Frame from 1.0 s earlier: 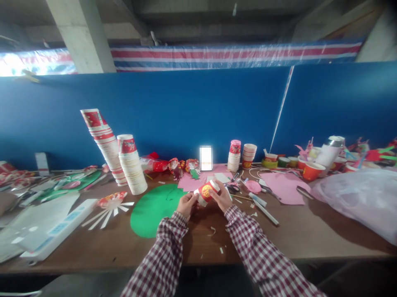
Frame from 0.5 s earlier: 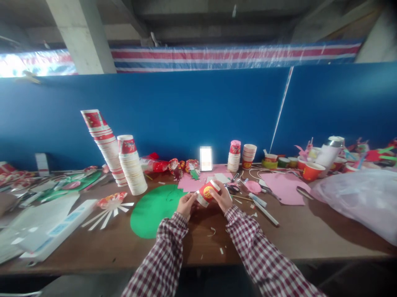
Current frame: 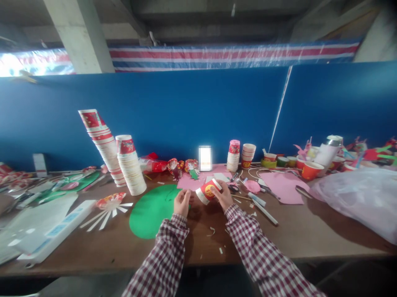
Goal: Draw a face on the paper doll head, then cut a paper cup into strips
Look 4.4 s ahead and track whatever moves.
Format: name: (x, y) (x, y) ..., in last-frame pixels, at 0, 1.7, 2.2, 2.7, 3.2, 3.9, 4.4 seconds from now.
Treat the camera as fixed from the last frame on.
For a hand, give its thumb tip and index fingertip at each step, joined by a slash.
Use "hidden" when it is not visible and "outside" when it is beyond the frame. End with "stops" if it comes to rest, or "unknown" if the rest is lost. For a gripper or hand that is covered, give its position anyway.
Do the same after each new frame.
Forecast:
red and white paper cup: (207, 192) hidden (198, 190) (203, 170) stops
thin black and white marker: (216, 184) (218, 192) (223, 190) (216, 192) (213, 195) (205, 194) (205, 196)
right hand: (212, 187)/(214, 181) (217, 196)/(217, 192) (219, 190)/(217, 189) (210, 196)/(209, 194) (209, 197)/(208, 196) stops

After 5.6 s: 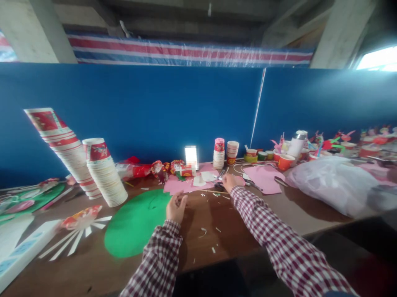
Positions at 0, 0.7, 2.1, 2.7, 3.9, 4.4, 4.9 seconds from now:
red and white paper cup: (187, 171) (180, 165) (185, 192) (187, 192) (183, 192) (182, 194) (187, 194)
thin black and white marker: (224, 175) (231, 180) stops
long white marker pen: (251, 204) (251, 204) (251, 204) (251, 204) (257, 191) (258, 192) (247, 194)
left hand: (188, 195)/(183, 191) (187, 194)/(183, 191) (185, 194)/(186, 191) (183, 192)/(183, 193) (177, 192)/(178, 192) (176, 193)/(178, 191) (184, 195)/(181, 190)
right hand: (222, 178)/(222, 180) (188, 167)/(189, 169) (192, 199)/(194, 207) (190, 198)/(191, 205) (262, 198)/(262, 199) (263, 195)/(264, 193) (251, 196)/(246, 191)

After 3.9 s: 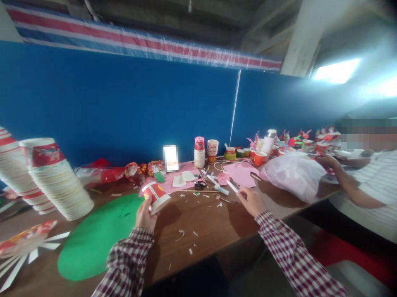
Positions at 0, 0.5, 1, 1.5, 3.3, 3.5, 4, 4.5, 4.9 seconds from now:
red and white paper cup: (155, 196) (155, 198) (160, 198) (166, 201) stops
long white marker pen: (234, 188) (235, 189) (225, 191) (223, 190) (238, 191) (235, 188) (186, 195) (177, 196) (179, 199)
left hand: (152, 197)/(154, 196) (152, 197)/(154, 195) (160, 198)/(157, 194) (172, 207)/(164, 196) (161, 201)/(152, 192) (164, 203)/(153, 194) (182, 215)/(177, 200) (173, 206)/(172, 199) (167, 204)/(171, 201)
right hand: (238, 194)/(238, 195) (239, 191)/(240, 189) (229, 193)/(224, 189) (227, 193)/(226, 192) (234, 180)/(239, 183) (238, 191)/(241, 192) (187, 196)/(186, 199) (194, 192)/(194, 195) (199, 187)/(198, 189)

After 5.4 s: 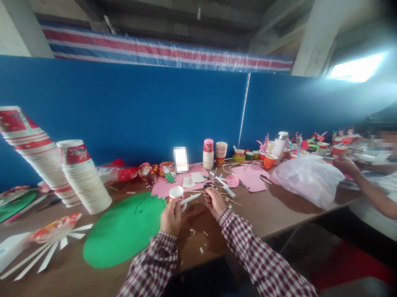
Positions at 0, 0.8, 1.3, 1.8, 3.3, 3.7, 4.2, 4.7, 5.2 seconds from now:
red and white paper cup: (177, 196) (177, 196) (177, 196) (177, 200) (169, 202) (168, 198) (163, 194) (160, 194) (162, 191)
long white marker pen: (190, 198) (189, 202) (194, 194) (234, 173) hidden hidden hidden hidden hidden
black-handled scissors: (209, 185) (209, 185) (209, 185) (209, 185) (217, 183) (208, 187) (186, 199) (182, 207) (184, 212)
left hand: (180, 202)/(183, 200) (180, 204)/(184, 203) (178, 203)/(178, 198) (176, 200)/(165, 197) (164, 194)/(172, 195) (161, 193)/(169, 193) (157, 189)/(168, 186) (159, 191)/(168, 187) (155, 189)/(162, 187)
right hand: (206, 190)/(207, 192) (200, 194)/(201, 197) (207, 188)/(207, 193) (238, 173)/(237, 173) (223, 186)/(221, 184) (209, 190)/(206, 187) (185, 207)/(186, 197) (182, 215)/(182, 207) (182, 221)/(182, 212)

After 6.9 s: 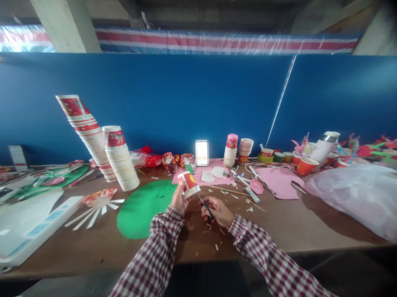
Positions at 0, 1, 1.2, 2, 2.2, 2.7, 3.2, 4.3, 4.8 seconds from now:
left hand: (185, 181)/(189, 182) (186, 182)/(190, 181) (187, 182)/(190, 182) (187, 182)/(190, 182) (186, 182)/(190, 182) (187, 182)/(190, 182) (188, 181)/(186, 178) (193, 184)/(190, 181) (193, 184)/(190, 181)

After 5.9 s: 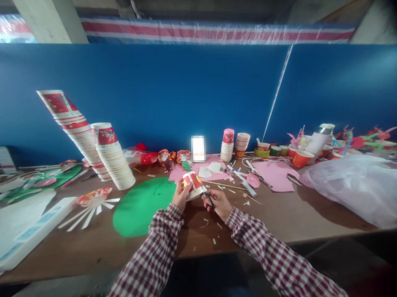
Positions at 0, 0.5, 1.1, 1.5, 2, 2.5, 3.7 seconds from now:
red and white paper cup: (194, 185) (194, 184) (188, 182) (181, 180) (183, 181) stops
black-handled scissors: (209, 198) (209, 198) (203, 205) stops
left hand: (192, 182)/(189, 178) (191, 182)/(189, 177) (185, 179)/(185, 177) (176, 176)/(178, 174) (181, 178)/(182, 177) stops
right hand: (201, 196)/(203, 199) (201, 196)/(203, 200) (198, 208)/(197, 201) (198, 209)/(196, 204) (198, 206)/(197, 203) stops

